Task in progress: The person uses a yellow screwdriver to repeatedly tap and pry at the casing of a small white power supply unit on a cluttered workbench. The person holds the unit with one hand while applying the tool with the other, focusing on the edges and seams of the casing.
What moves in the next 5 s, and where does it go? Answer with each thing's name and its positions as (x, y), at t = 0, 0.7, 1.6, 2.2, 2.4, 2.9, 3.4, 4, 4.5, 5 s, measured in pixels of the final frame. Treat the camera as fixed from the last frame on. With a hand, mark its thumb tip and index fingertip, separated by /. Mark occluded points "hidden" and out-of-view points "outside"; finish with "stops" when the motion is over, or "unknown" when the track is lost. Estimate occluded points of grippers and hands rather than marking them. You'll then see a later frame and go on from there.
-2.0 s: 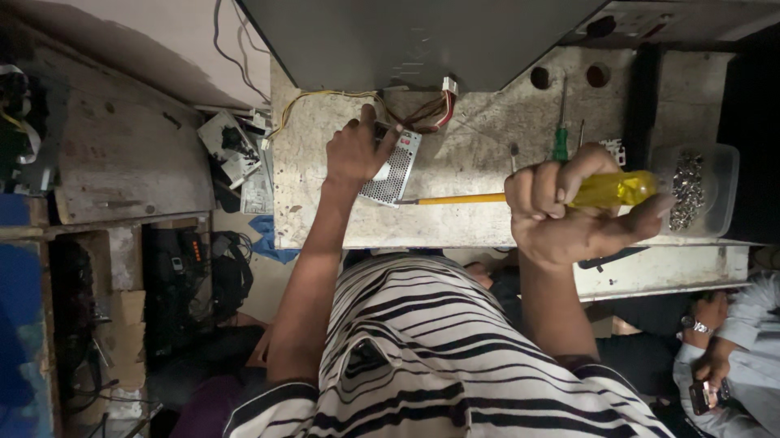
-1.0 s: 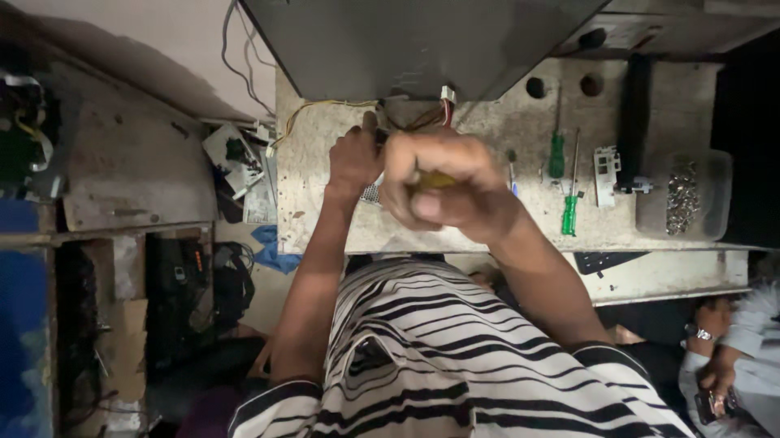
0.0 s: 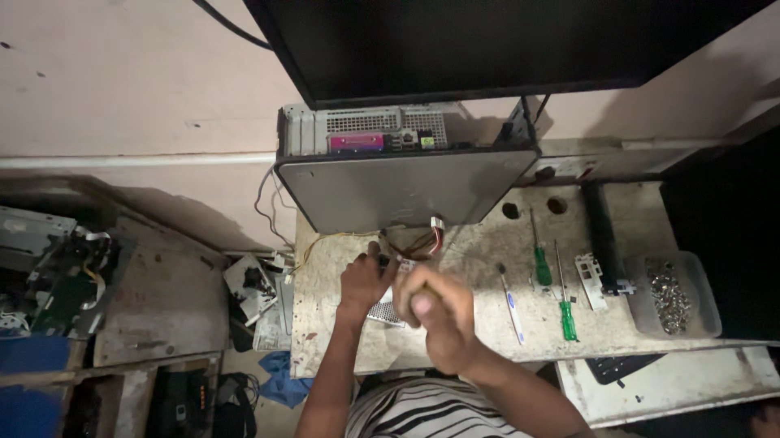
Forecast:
yellow screwdriver: (419, 298) (418, 317) (411, 310) (403, 323) (404, 284) (411, 311) (404, 316) (408, 313) (403, 287) (415, 318)
left hand: (397, 261)/(375, 249) (397, 260)/(375, 250) (394, 261)/(373, 249) (397, 260)/(372, 249) (390, 274)/(372, 250) (395, 260)/(373, 251) (396, 261)/(373, 250) (394, 261)/(372, 251) (386, 274)/(369, 247) (395, 260)/(373, 251)
right hand: (416, 300)/(411, 313) (408, 322)/(406, 332) (399, 325)/(412, 332) (403, 322)/(406, 335) (402, 292)/(394, 306) (404, 319)/(413, 332) (396, 318)/(396, 336) (397, 320)/(392, 326) (397, 301)/(396, 307) (414, 323)/(418, 335)

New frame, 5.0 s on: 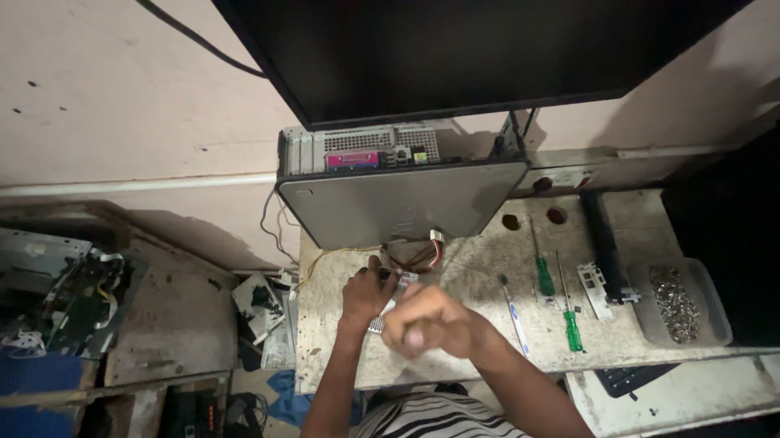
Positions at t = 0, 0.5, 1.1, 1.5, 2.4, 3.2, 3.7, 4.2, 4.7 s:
yellow screwdriver: (412, 328) (419, 323) (415, 310) (412, 316) (390, 312) (397, 300) (401, 293) (402, 307) (403, 323)
left hand: (398, 274)/(376, 266) (397, 274)/(376, 264) (397, 278)/(376, 267) (398, 279)/(375, 264) (390, 283)/(373, 264) (394, 282)/(375, 265) (392, 295)/(375, 268) (398, 279)/(376, 261) (399, 276)/(374, 266)
right hand: (409, 333)/(416, 346) (406, 323)/(409, 335) (411, 314)/(399, 319) (407, 325)/(404, 337) (390, 319)/(376, 328) (406, 289)/(399, 306) (394, 296)/(391, 312) (386, 328)/(396, 348) (390, 326)/(384, 340)

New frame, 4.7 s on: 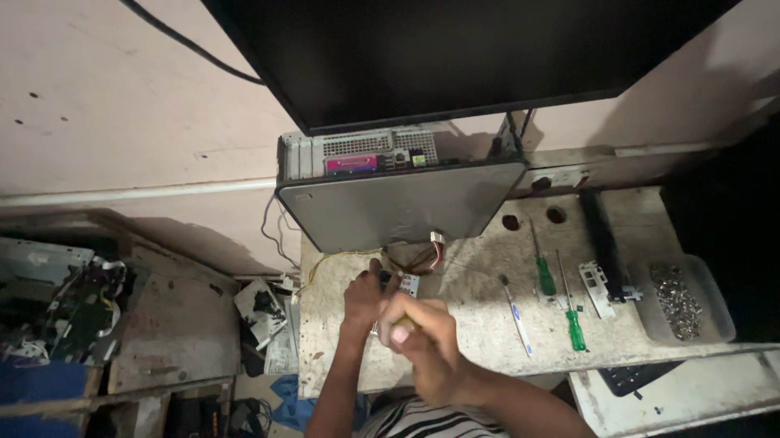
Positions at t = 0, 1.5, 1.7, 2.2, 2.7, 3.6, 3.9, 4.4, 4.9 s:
yellow screwdriver: (406, 325) hidden (409, 319) (411, 319) (412, 319) (411, 315) (411, 313) (404, 304) (406, 292)
right hand: (392, 328)/(386, 342) (400, 328)/(413, 351) (406, 323)/(412, 340) (411, 317)/(421, 340) (413, 321)/(400, 338) (409, 306)/(416, 330) (415, 304)/(403, 326) (397, 315)/(395, 331) (399, 297)/(406, 319)

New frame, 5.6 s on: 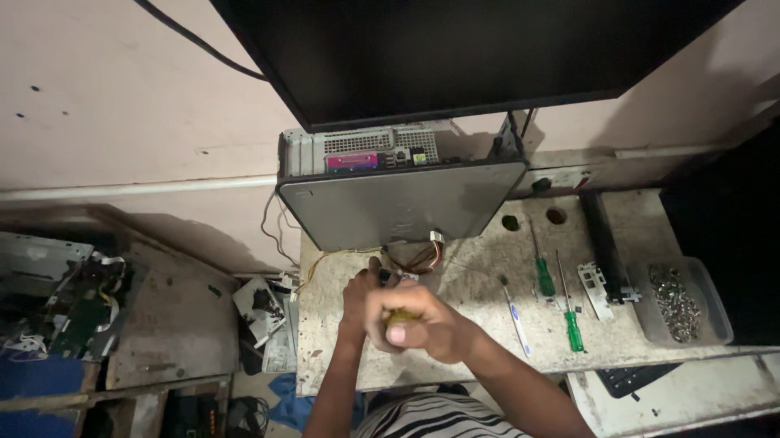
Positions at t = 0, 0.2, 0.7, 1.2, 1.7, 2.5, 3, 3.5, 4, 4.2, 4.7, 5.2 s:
yellow screwdriver: (400, 320) (397, 310) (409, 305) (398, 337) (413, 334) (406, 347) (415, 353) (422, 313) (420, 299) (433, 316) (426, 319) (419, 321)
right hand: (396, 330)/(393, 341) (393, 319)/(383, 329) (398, 313)/(402, 325) (388, 346)/(394, 352) (407, 332)/(397, 344) (407, 360)/(397, 364) (414, 343)/(407, 358) (431, 309)/(412, 313) (417, 306)/(406, 310) (434, 313)/(421, 330) (419, 325)/(414, 324) (419, 332)/(407, 321)

